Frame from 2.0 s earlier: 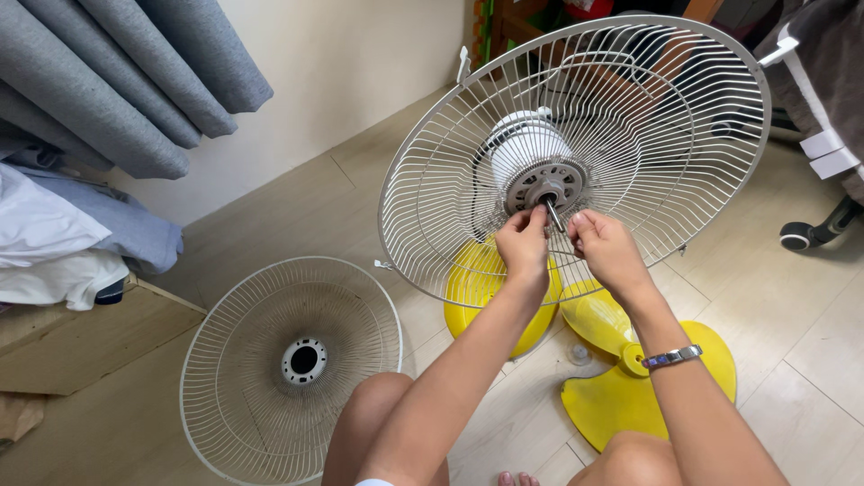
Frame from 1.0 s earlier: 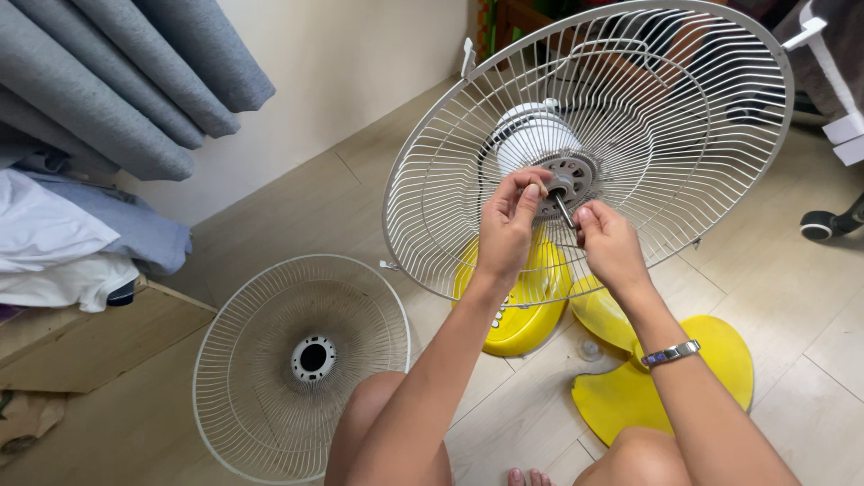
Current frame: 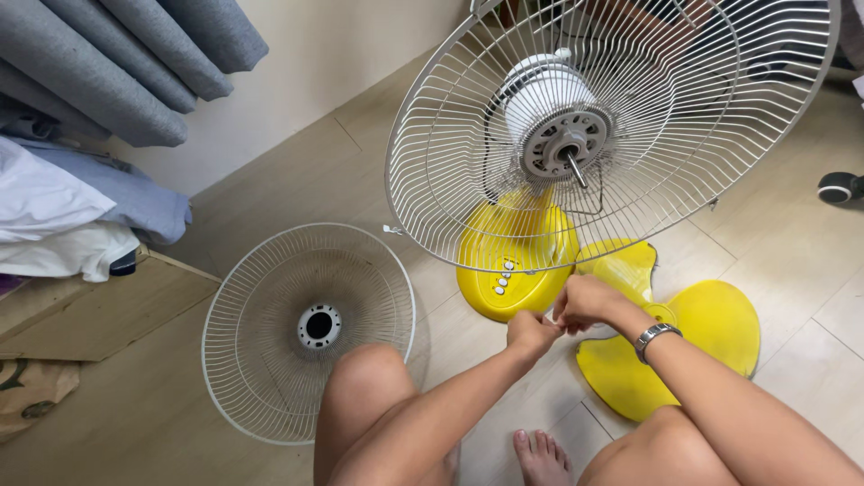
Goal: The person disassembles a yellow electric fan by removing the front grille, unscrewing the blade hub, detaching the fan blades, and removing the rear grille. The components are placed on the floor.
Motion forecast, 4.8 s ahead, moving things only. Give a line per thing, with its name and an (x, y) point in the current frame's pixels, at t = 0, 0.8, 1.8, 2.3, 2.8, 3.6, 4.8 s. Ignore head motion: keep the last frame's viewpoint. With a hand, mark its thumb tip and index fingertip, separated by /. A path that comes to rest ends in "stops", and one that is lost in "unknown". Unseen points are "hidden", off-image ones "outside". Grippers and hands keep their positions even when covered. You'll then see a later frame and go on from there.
left hand: (557, 331)/(550, 335) (566, 333)/(562, 337) (544, 309)/(542, 290) (549, 195)/(556, 198) (557, 178)/(559, 176) (551, 170)/(558, 172) (556, 156)/(558, 166)
right hand: (561, 321)/(559, 322) (560, 222)/(559, 226) (555, 289)/(576, 297) (580, 159)/(573, 175) (573, 165)/(582, 166) (588, 160)/(586, 165) (604, 149)/(602, 160)

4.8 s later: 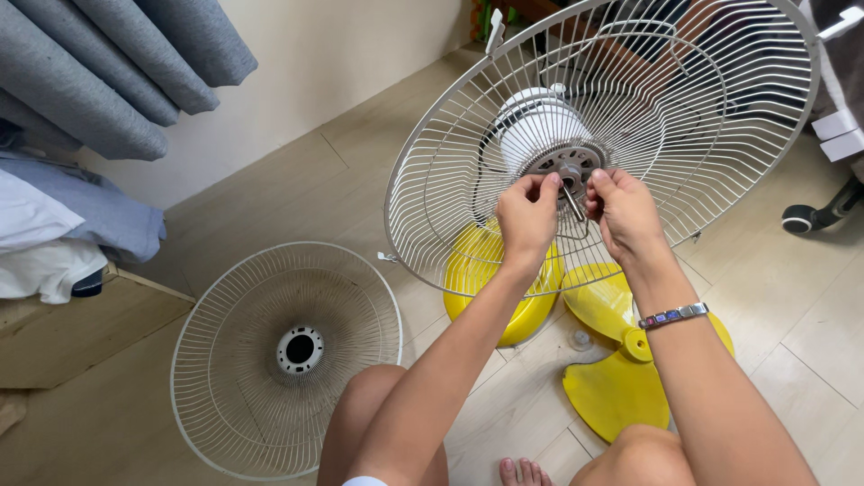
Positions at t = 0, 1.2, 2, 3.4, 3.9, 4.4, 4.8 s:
left hand: (553, 176)/(553, 186) (564, 174)/(562, 174) (556, 190)/(554, 189) (559, 295)/(549, 278) (553, 199)/(547, 188) (567, 196)/(571, 192) (561, 203)/(565, 194)
right hand: (596, 172)/(594, 182) (576, 189)/(566, 181) (595, 178)/(593, 181) (579, 192)/(573, 189) (570, 180)/(572, 184) (580, 191)/(576, 196) (593, 188)/(583, 202)

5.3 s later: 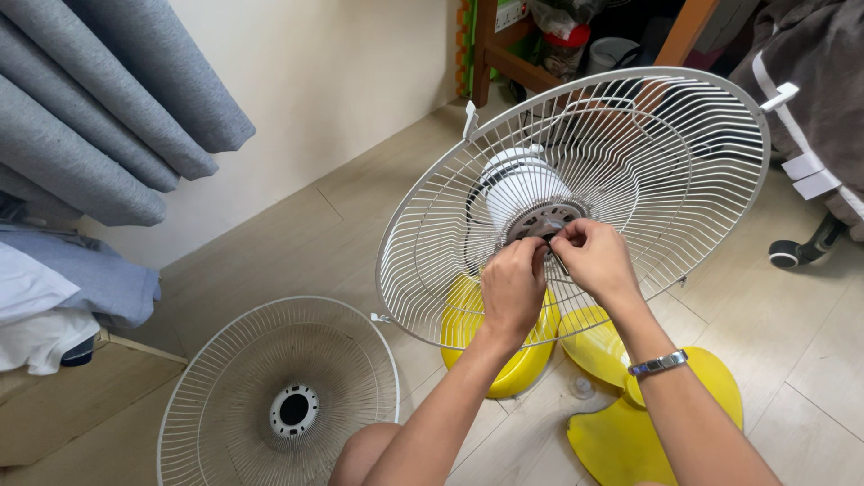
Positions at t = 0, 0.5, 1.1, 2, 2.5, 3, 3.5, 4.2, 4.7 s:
left hand: (543, 246)/(539, 244) (551, 239)/(550, 233) (536, 255)/(540, 249) (521, 386)/(503, 361) (470, 329)/(470, 322) (459, 331)/(459, 319) (490, 338)/(484, 339) (558, 242)/(522, 248) (539, 250)/(520, 251)
right hand: (557, 241)/(563, 243) (559, 239)/(555, 239) (577, 242)/(571, 246) (575, 349)/(570, 331) (578, 272)/(577, 270) (546, 231)/(540, 236) (559, 223)/(551, 232) (575, 202)/(604, 199) (739, 171)/(745, 173)

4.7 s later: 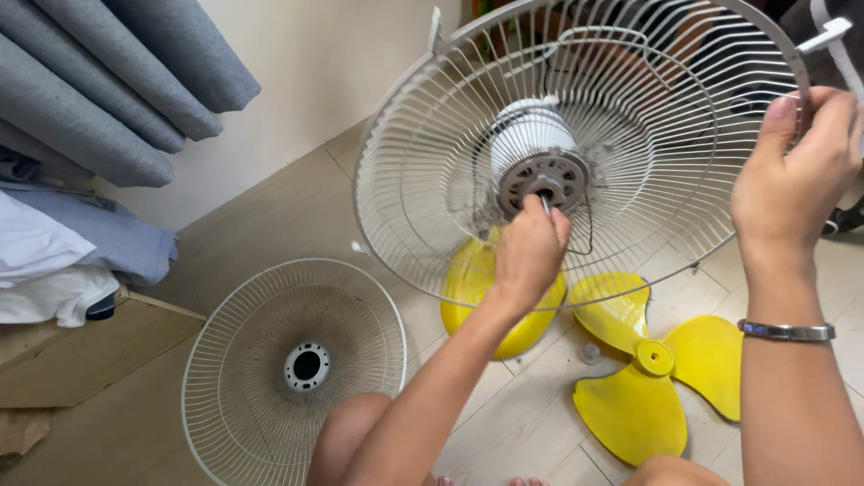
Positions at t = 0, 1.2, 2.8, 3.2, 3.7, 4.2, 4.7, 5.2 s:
yellow electric fan with white motor and rear wire grille: (541, 175) (445, 169) (540, 172) (555, 162) (545, 159) (545, 165) (532, 167) (532, 167)
left hand: (558, 208)/(539, 211) (406, 180)/(410, 172) (569, 207)/(553, 199) (528, 205)/(535, 211) (539, 206)/(551, 204) (443, 152)/(434, 152) (399, 140)/(418, 144) (410, 144)/(420, 155)
right hand: (779, 121)/(787, 123) (358, 352)/(334, 288) unknown

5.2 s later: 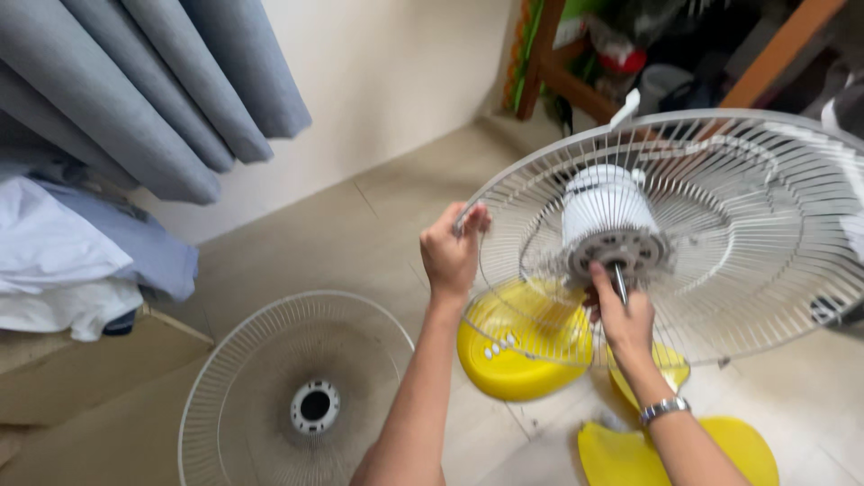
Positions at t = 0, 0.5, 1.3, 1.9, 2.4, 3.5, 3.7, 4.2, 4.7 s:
yellow electric fan with white motor and rear wire grille: (616, 247) (619, 253) (614, 258) (616, 254) (613, 252) (612, 250) (613, 249) (611, 248) (595, 250)
left hand: (482, 205)/(480, 214) (490, 208)/(488, 216) (491, 215)/(489, 223) (494, 221)/(492, 224) (493, 223)/(489, 234) (481, 198)/(480, 211) (480, 197)/(478, 211) (480, 197)/(461, 195) (599, 252)/(564, 282)
right hand: (592, 267)/(589, 292) (565, 276)/(579, 277) (522, 379)/(534, 380) (582, 298)/(590, 263) (586, 296)/(592, 265) (581, 270)/(616, 251) (582, 270)/(613, 251) (586, 271)/(611, 250) (637, 276)/(631, 294)

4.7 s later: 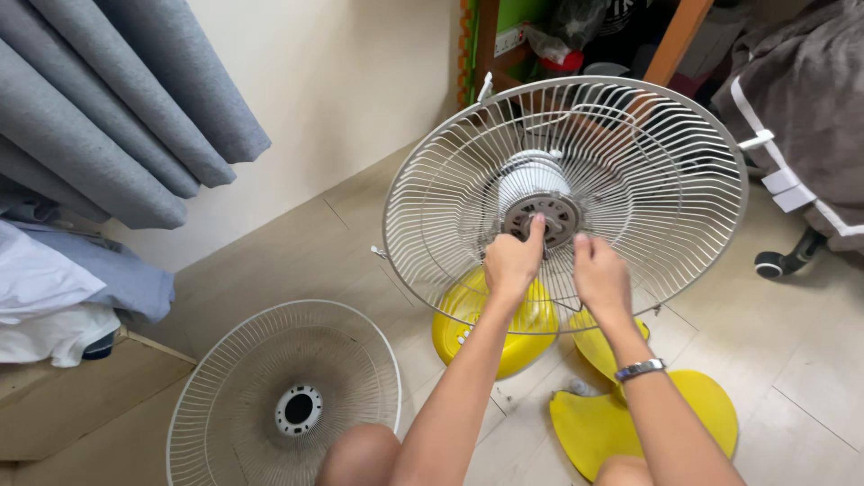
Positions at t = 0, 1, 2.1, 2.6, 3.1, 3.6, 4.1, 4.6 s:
left hand: (541, 215)/(518, 248) (522, 212)/(528, 244) (530, 208)/(515, 237) (522, 224)/(542, 225) (546, 203)/(518, 232) (522, 212)/(526, 233) (518, 218)/(510, 238) (511, 217)/(539, 239)
right hand: (581, 234)/(582, 252) (565, 236)/(557, 249) (562, 238)/(566, 239) (553, 241)/(548, 216) (557, 244)/(562, 226) (557, 241)/(556, 226) (543, 251)/(536, 217) (556, 243)/(555, 228)

